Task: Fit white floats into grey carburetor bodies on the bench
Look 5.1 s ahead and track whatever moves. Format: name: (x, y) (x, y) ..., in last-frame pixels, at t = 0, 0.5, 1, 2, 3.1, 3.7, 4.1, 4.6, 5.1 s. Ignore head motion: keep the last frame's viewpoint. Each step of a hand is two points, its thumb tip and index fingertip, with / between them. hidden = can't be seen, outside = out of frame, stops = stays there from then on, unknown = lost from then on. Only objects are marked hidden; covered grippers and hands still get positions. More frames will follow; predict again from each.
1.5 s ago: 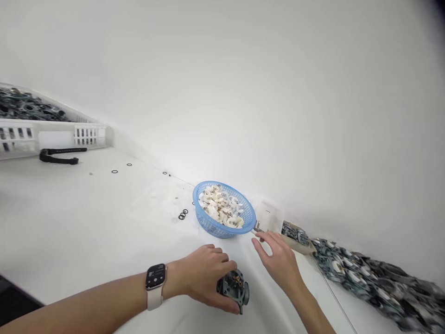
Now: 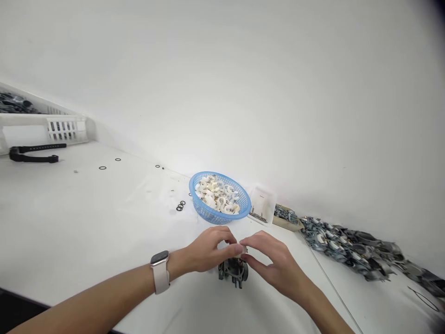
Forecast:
white plastic float: (238, 250) (235, 257) (236, 258) (233, 260) (235, 261) (237, 262) stops
left hand: (244, 246)/(237, 254) (239, 274)/(236, 258) (241, 272)/(237, 255) (237, 276)/(237, 255) (238, 270)/(241, 258) (242, 269)/(239, 261) (241, 268)/(239, 260) (240, 266)/(236, 254) (236, 241)/(229, 247)
right hand: (245, 253)/(237, 246) (272, 233)/(264, 236) (256, 212)/(257, 212) (249, 243)/(248, 242) (247, 252)/(244, 250) (247, 268)/(242, 253) (248, 270)/(245, 259) (246, 275)/(242, 256) (237, 292)/(230, 242)

